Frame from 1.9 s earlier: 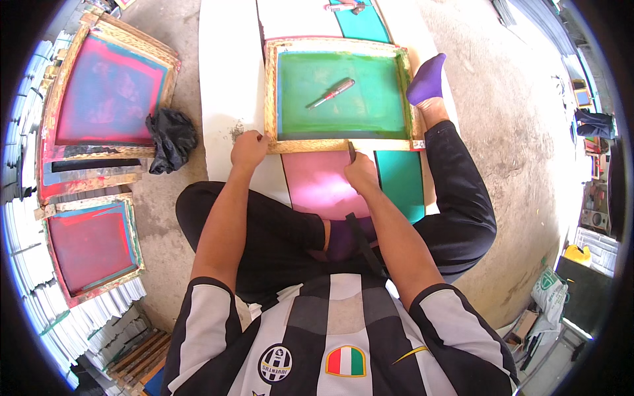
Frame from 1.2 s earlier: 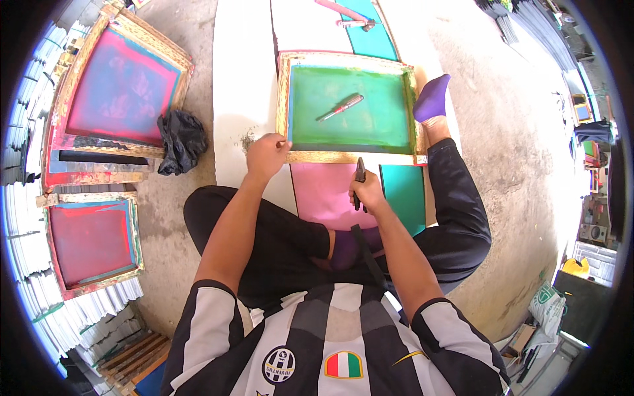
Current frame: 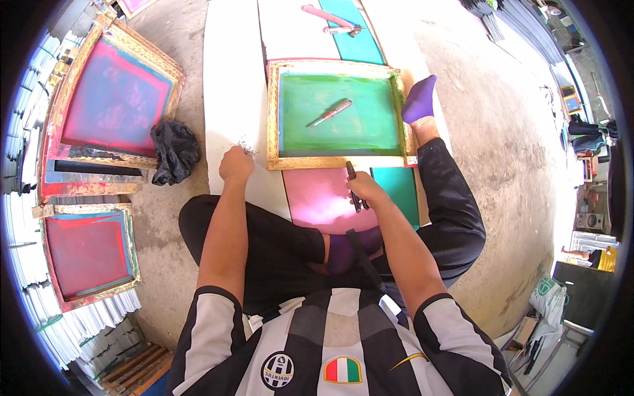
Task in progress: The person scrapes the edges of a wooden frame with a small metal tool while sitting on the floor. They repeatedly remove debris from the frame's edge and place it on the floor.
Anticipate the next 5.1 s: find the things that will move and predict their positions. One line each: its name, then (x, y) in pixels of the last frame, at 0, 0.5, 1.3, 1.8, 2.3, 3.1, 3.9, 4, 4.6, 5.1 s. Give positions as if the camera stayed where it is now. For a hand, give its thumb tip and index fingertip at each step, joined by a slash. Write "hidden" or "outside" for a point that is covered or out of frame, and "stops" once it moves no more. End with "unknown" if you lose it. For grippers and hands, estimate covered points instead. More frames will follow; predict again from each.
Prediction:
black metal pliers: (352, 176) (353, 173) (348, 176) (328, 181) (302, 181) (353, 173) (354, 168) (353, 169) (312, 178) (300, 179)
left hand: (249, 155)/(243, 156) (251, 155)/(244, 156) (249, 153)/(243, 155) (275, 150)/(272, 150) (293, 161)/(293, 166) (256, 149)/(252, 153) (252, 150)/(246, 154) (250, 149)/(245, 153) (291, 162)/(292, 155) (288, 164)/(286, 162)
right hand: (346, 186)/(348, 185) (352, 181)/(351, 183) (345, 183)/(347, 181) (326, 188)/(328, 187) (298, 192)/(297, 189) (350, 181)/(352, 186) (355, 178)/(356, 179) (352, 180)/(352, 183) (309, 188)/(309, 191) (295, 190)/(291, 183)

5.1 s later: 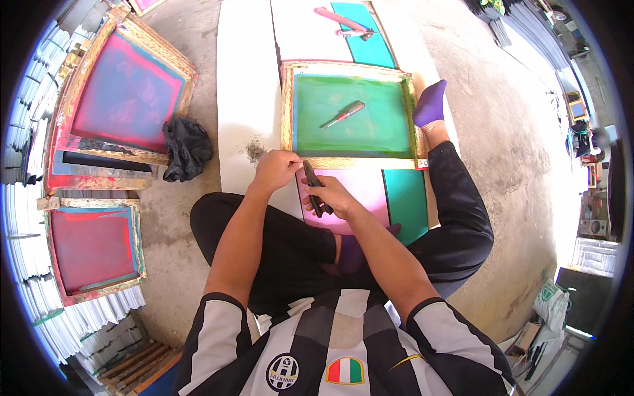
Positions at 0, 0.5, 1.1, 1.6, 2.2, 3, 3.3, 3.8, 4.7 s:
black metal pliers: (312, 179) (355, 184) (356, 180) (355, 180) (354, 184) (333, 187) (326, 188) (357, 183) (355, 178)
left hand: (300, 164)/(299, 162) (259, 147)/(253, 150) (276, 146)/(269, 153) (282, 148)/(274, 155) (283, 149)/(274, 156) (321, 175)/(321, 168) (314, 173)/(312, 171) (258, 151)/(255, 151) (285, 147)/(275, 153)
right hand: (307, 190)/(303, 183) (350, 195)/(351, 195) (356, 190)/(358, 188) (352, 192)/(352, 190) (348, 198)/(347, 197) (327, 204)/(328, 198) (321, 201)/(316, 196) (353, 193)/(354, 192) (355, 190)/(357, 192)

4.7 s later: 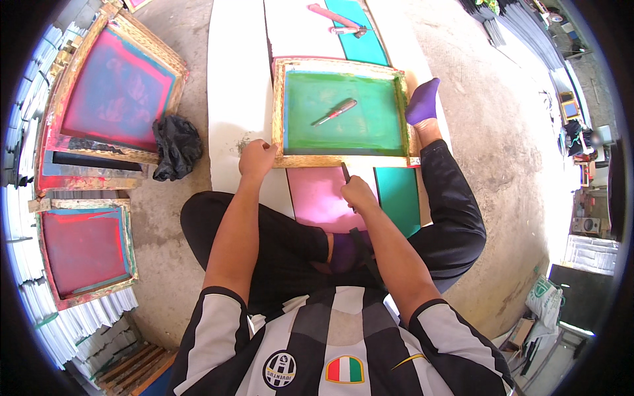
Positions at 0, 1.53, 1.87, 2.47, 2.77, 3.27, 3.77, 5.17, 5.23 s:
black metal pliers: (347, 176) (327, 186) (325, 186) (351, 176) (352, 174) (351, 177) (338, 184) (353, 171) (353, 171)
left hand: (276, 145)/(267, 151) (314, 170)/(315, 166) (310, 168)/(310, 166) (264, 148)/(263, 147) (259, 149)/(256, 149) (258, 149)/(251, 152) (291, 155)/(289, 152) (266, 142)/(263, 144) (265, 142)/(262, 144)
right hand: (347, 188)/(349, 190) (323, 200)/(322, 198) (322, 197)/(318, 194) (344, 184)/(347, 185) (351, 185)/(350, 187) (352, 187)/(351, 188) (337, 194)/(336, 195) (345, 179)/(349, 185) (347, 179)/(349, 185)

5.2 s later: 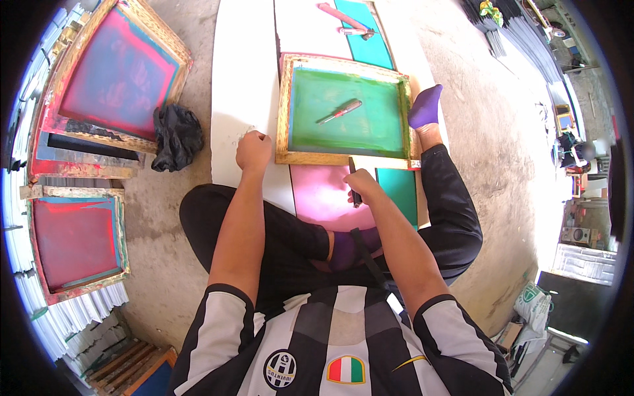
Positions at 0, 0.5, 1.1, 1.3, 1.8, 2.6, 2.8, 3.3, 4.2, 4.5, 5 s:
black metal pliers: (353, 171) (350, 173) (348, 176) (349, 174) (354, 175) (355, 173) (354, 172) (352, 174) (322, 180) (328, 180) (354, 172)
left hand: (267, 138)/(264, 140) (261, 141)/(255, 144) (259, 136)/(250, 144) (261, 136)/(252, 144) (265, 135)/(258, 143) (266, 134)/(259, 141) (266, 134)/(258, 141) (268, 135)/(260, 143) (312, 166)/(315, 163) (306, 158)/(303, 157) (261, 143)/(254, 146)
right hand: (347, 179)/(349, 185) (349, 183)/(347, 187) (342, 183)/(341, 187) (343, 183)/(343, 185) (345, 181)/(348, 186) (348, 179)/(353, 184) (349, 180)/(353, 183) (350, 185)/(351, 187) (319, 190)/(319, 188) (322, 184)/(322, 187) (347, 176)/(351, 186)

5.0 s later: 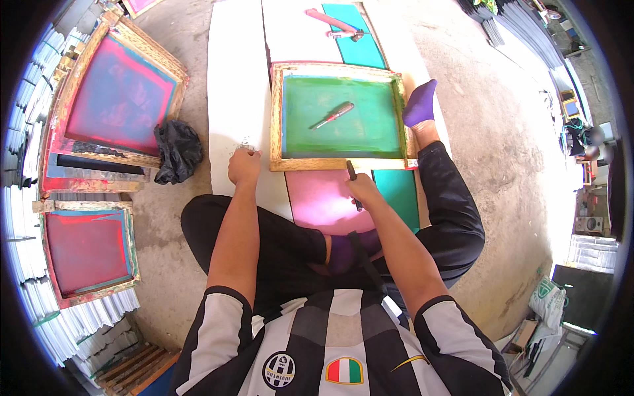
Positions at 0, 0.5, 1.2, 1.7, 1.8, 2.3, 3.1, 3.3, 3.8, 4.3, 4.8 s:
black metal pliers: (353, 175) (355, 173) (352, 172) (352, 176) (345, 180) (319, 186) (341, 181) (340, 180) (340, 179) (334, 187) (315, 189)
left hand: (259, 152)/(253, 155) (268, 150)/(258, 156) (273, 146)/(265, 155) (273, 145)/(263, 150) (281, 149)/(274, 147) (308, 173)/(310, 171) (260, 155)/(258, 154) (260, 156)/(257, 154) (262, 153)/(253, 155) (281, 156)/(276, 152) (302, 173)/(303, 172)
right hand: (345, 179)/(351, 189) (349, 180)/(354, 188) (354, 184)/(357, 182) (348, 187)/(346, 188) (342, 189)/(341, 191) (318, 199)/(317, 199) (339, 191)/(341, 195) (340, 191)/(340, 195) (339, 190)/(338, 191) (325, 197)/(326, 196) (307, 199)/(307, 199)

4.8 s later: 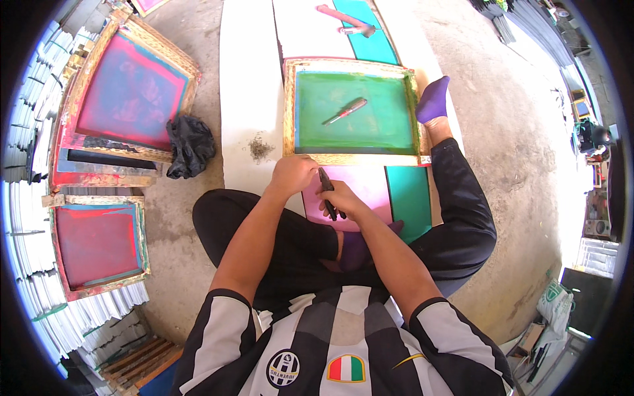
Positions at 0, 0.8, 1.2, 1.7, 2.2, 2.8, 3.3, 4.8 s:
black metal pliers: (327, 184) (350, 174) (352, 174) (348, 181) (332, 184) (356, 174) (357, 172) (332, 181)
left hand: (315, 168)/(315, 167) (273, 144)/(265, 150) (281, 141)/(274, 149) (296, 148)/(291, 147) (321, 169)/(322, 167) (267, 143)/(261, 148) (286, 146)/(277, 152) (321, 168)/(323, 165)
right hand: (319, 194)/(319, 194) (347, 184)/(348, 191) (351, 184)/(350, 187) (341, 188)/(340, 190) (325, 192)/(325, 195) (353, 183)/(353, 189) (355, 181)/(356, 188) (328, 192)/(328, 192)

